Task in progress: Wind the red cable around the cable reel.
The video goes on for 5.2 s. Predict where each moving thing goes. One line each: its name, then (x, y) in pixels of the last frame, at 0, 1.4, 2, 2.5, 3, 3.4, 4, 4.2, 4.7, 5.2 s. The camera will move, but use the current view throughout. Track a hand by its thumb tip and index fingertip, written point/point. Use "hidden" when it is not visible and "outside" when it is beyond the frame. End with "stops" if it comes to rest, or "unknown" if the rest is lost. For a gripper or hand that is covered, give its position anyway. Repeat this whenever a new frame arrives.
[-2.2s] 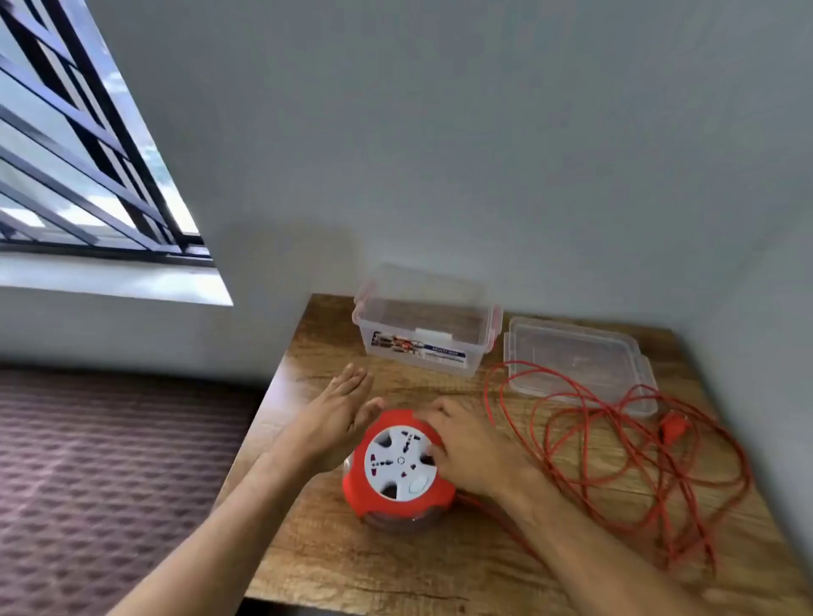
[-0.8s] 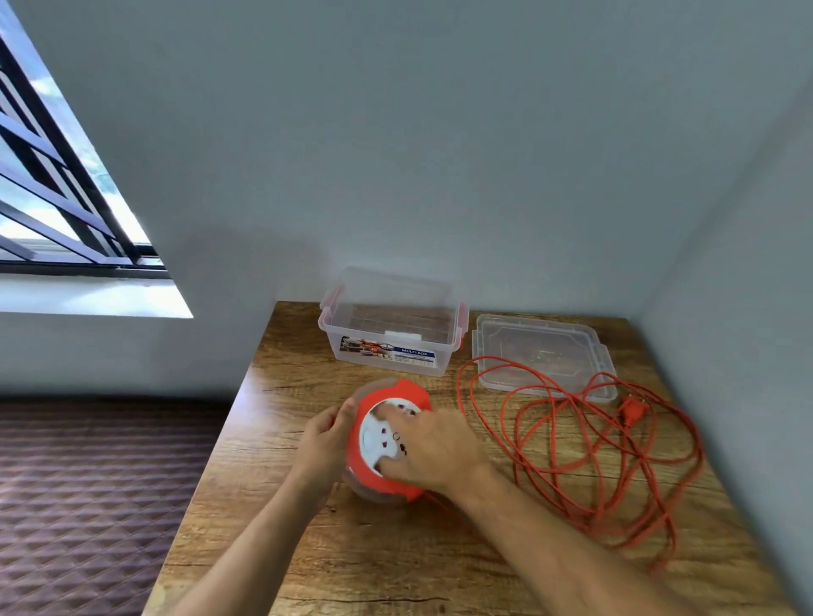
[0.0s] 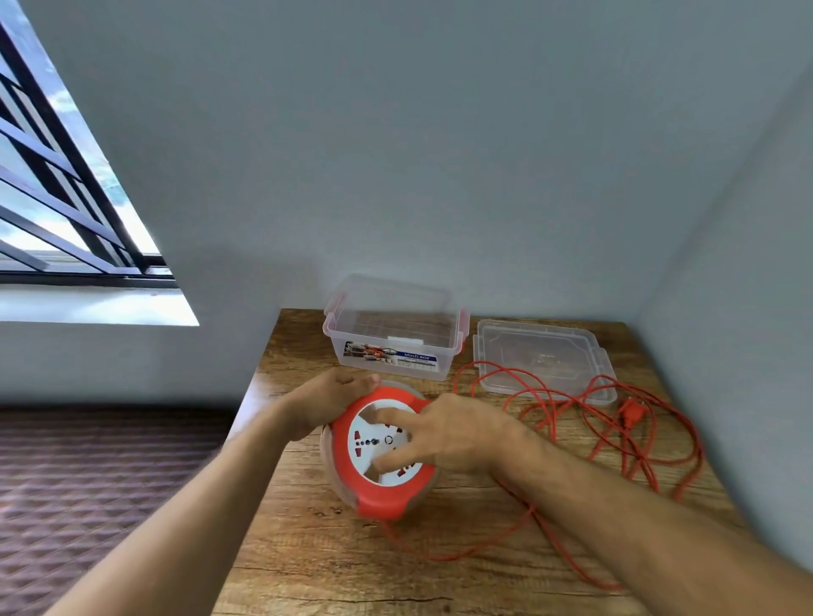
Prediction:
red and white cable reel: (381, 447) (374, 453) (402, 407) (367, 430) (408, 387) (399, 407) (379, 436) (376, 438) (400, 414) (383, 441)
red cable with plug: (594, 447) (594, 447) (594, 447) (594, 505) (611, 462) (612, 462) (592, 504) (599, 467) (598, 453) (585, 501)
left hand: (378, 376)/(385, 395) (400, 376)/(399, 400) (379, 345)/(380, 380) (388, 350)/(379, 384) (397, 325)/(378, 364) (386, 337)/(381, 372) (402, 358)/(389, 384) (407, 360)/(395, 386) (397, 344)/(381, 378) (401, 365)/(386, 394)
right hand: (424, 459)/(368, 461) (419, 460)/(364, 472) (396, 392)/(423, 374) (421, 424)/(355, 452) (387, 385)/(419, 343) (423, 430)/(390, 406) (422, 443)/(393, 430) (418, 453)/(359, 444) (391, 391)/(421, 378) (437, 426)/(375, 448)

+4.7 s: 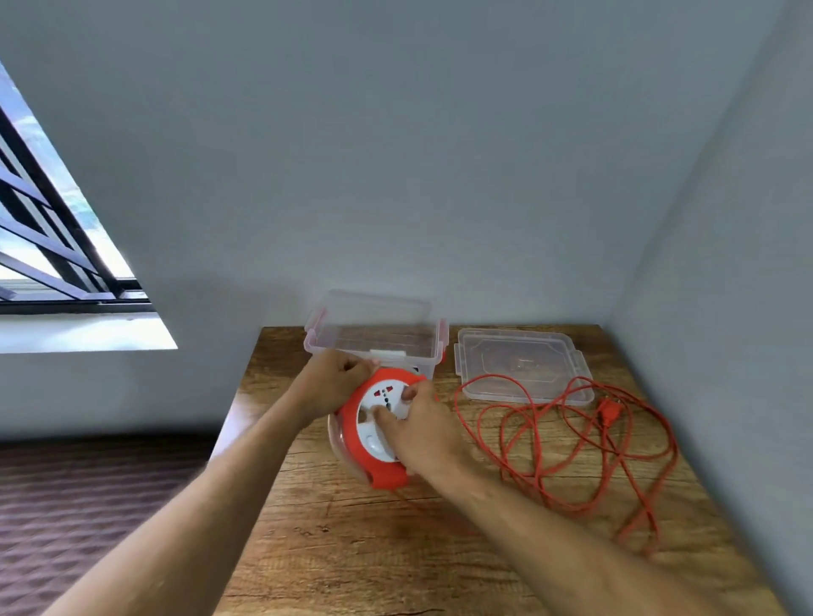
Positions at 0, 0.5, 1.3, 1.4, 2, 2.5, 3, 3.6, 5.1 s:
red and white cable reel: (382, 425) (366, 453) (382, 393) (397, 378) (383, 399) (361, 443) (384, 408) (382, 408) (385, 434)
red cable with plug: (572, 451) (561, 498) (583, 445) (583, 439) (574, 463) (571, 476) (585, 441) (580, 456) (574, 474)
left hand: (377, 357)/(363, 392) (382, 377)/(369, 406) (376, 326)/(359, 360) (381, 318)/(360, 358) (379, 338)/(371, 363) (396, 376)/(381, 391) (396, 348)/(381, 368) (376, 354)/(371, 377) (404, 371)/(391, 388)
right hand: (373, 404)/(402, 389) (419, 435)/(359, 461) (377, 410)/(365, 361) (378, 380)/(407, 336) (430, 403)/(384, 397) (403, 442)/(344, 452) (373, 422)/(375, 365) (419, 427)/(380, 404) (434, 431)/(377, 439)

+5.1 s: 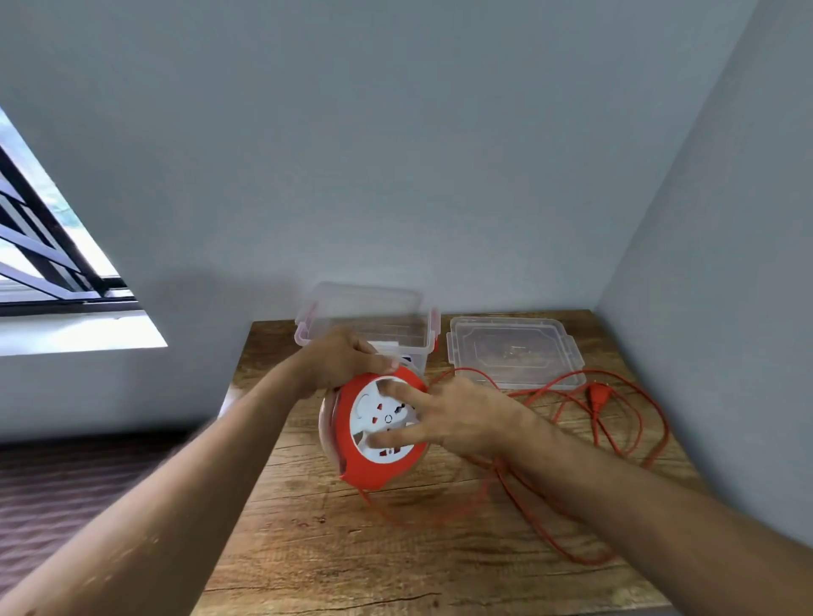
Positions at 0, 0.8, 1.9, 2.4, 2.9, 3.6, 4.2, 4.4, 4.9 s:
red and white cable reel: (377, 424) (395, 376) (392, 378) (382, 397) (387, 382) (392, 358) (383, 358) (359, 380) (367, 403)
red cable with plug: (565, 457) (579, 442) (578, 441) (563, 467) (569, 451) (570, 441) stops
left hand: (395, 361)/(383, 378) (373, 334)/(359, 366) (377, 331)/(373, 349) (378, 337)/(377, 356) (385, 324)/(382, 344) (358, 316)/(361, 334) (346, 325)/(357, 337) (332, 334)/(336, 347) (351, 353)/(354, 366)
right hand: (426, 420)/(370, 429) (422, 369)/(427, 348) (402, 370)/(409, 350) (409, 414)/(375, 397) (394, 400)/(370, 359) (456, 349)/(447, 344) (412, 424)/(405, 417) (454, 409)/(438, 396) (397, 422)/(362, 404)

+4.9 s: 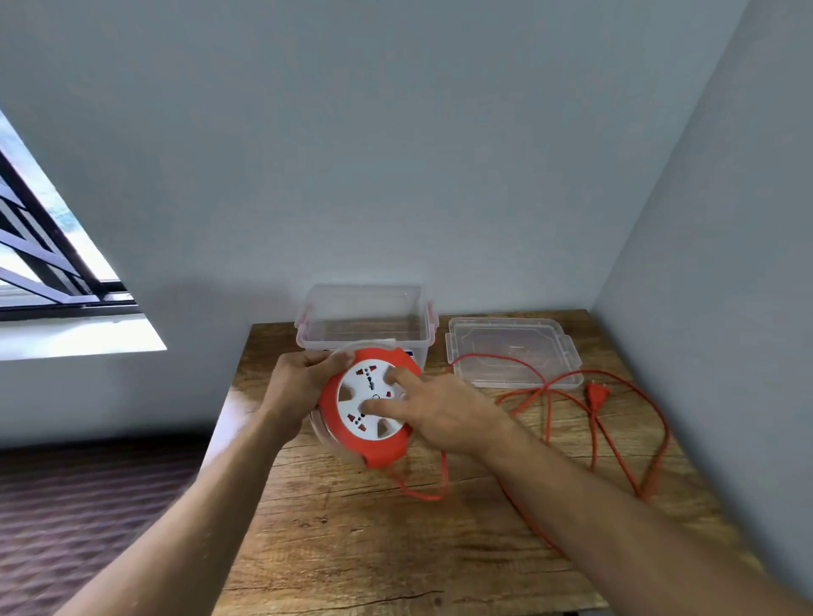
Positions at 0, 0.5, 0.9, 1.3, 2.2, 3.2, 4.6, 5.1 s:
red and white cable reel: (368, 403) (371, 393) (389, 366) (381, 392) (386, 373) (398, 370) (397, 370) (379, 400)
red cable with plug: (565, 438) (561, 430) (568, 431) (573, 457) (579, 441) (567, 431) (540, 460) (526, 503)
left hand: (352, 354)/(355, 366) (361, 342)/(362, 354) (368, 340)/(361, 349) (373, 338)/(370, 357) (377, 327)/(368, 337) (396, 329)/(397, 321) (378, 328)/(380, 333) (387, 346)/(379, 358)
right hand: (398, 421)/(363, 404) (372, 417)/(350, 373) (392, 355)/(387, 374) (412, 402)/(364, 394) (411, 372)/(406, 341) (390, 346)/(411, 358) (418, 351)/(428, 332) (415, 413)/(371, 412)

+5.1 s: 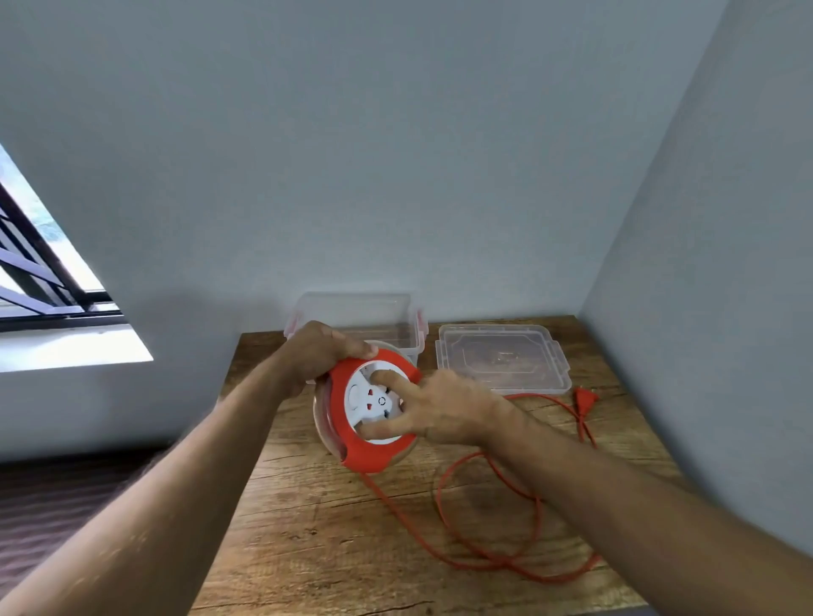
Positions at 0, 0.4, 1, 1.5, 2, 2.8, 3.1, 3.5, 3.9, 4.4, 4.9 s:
red and white cable reel: (368, 408) (391, 381) (384, 395) (359, 427) (356, 432) (376, 360) (365, 397) (374, 390) (387, 383) (365, 416) (362, 414)
red cable with plug: (514, 508) (514, 495) (510, 499) (510, 504) (502, 495) (505, 484) (497, 493) (495, 493) (503, 446) (457, 484) (445, 488)
left hand: (376, 354)/(368, 366) (385, 332)/(386, 333) (368, 351)/(368, 363) (372, 370)/(366, 381) (389, 377)/(376, 386) (356, 319)/(355, 328) (372, 347)/(366, 356) (381, 337)/(379, 345) (377, 339)/(377, 343) (378, 357)/(375, 366) (380, 353)/(377, 362)
right hand: (404, 420)/(360, 420) (387, 396)/(388, 348) (423, 411)/(388, 396) (416, 408)/(362, 421) (406, 436)/(353, 444) (410, 363)/(390, 336) (410, 397)/(360, 416) (403, 409)/(359, 390) (378, 370)/(404, 352) (414, 409)/(367, 422) (391, 425)/(345, 415)

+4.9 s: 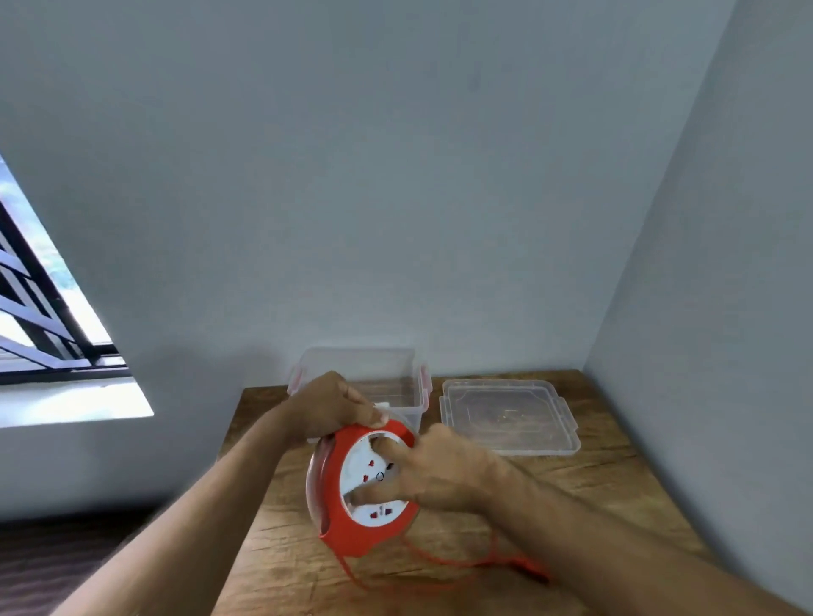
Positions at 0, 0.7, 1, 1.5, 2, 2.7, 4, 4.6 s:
red and white cable reel: (365, 484) (371, 469) (360, 492) (355, 489) (346, 498) (361, 448) (347, 503) (361, 458)
red cable with plug: (451, 569) (415, 562) (384, 589) (372, 591) (333, 595) (350, 572) (337, 593) (374, 564)
left hand: (384, 418)/(380, 426) (373, 410)/(371, 418) (380, 424)/(372, 434) (381, 421)/(369, 432) (388, 438)/(378, 441) (381, 390)/(378, 393) (393, 445)/(379, 450) (388, 402)/(383, 407)
right hand: (395, 496)/(347, 485) (420, 477)/(380, 473) (407, 497)/(360, 497) (407, 481)/(353, 499) (398, 489)/(341, 515) (370, 472)/(342, 427) (401, 484)/(357, 520) (379, 480)/(339, 445)

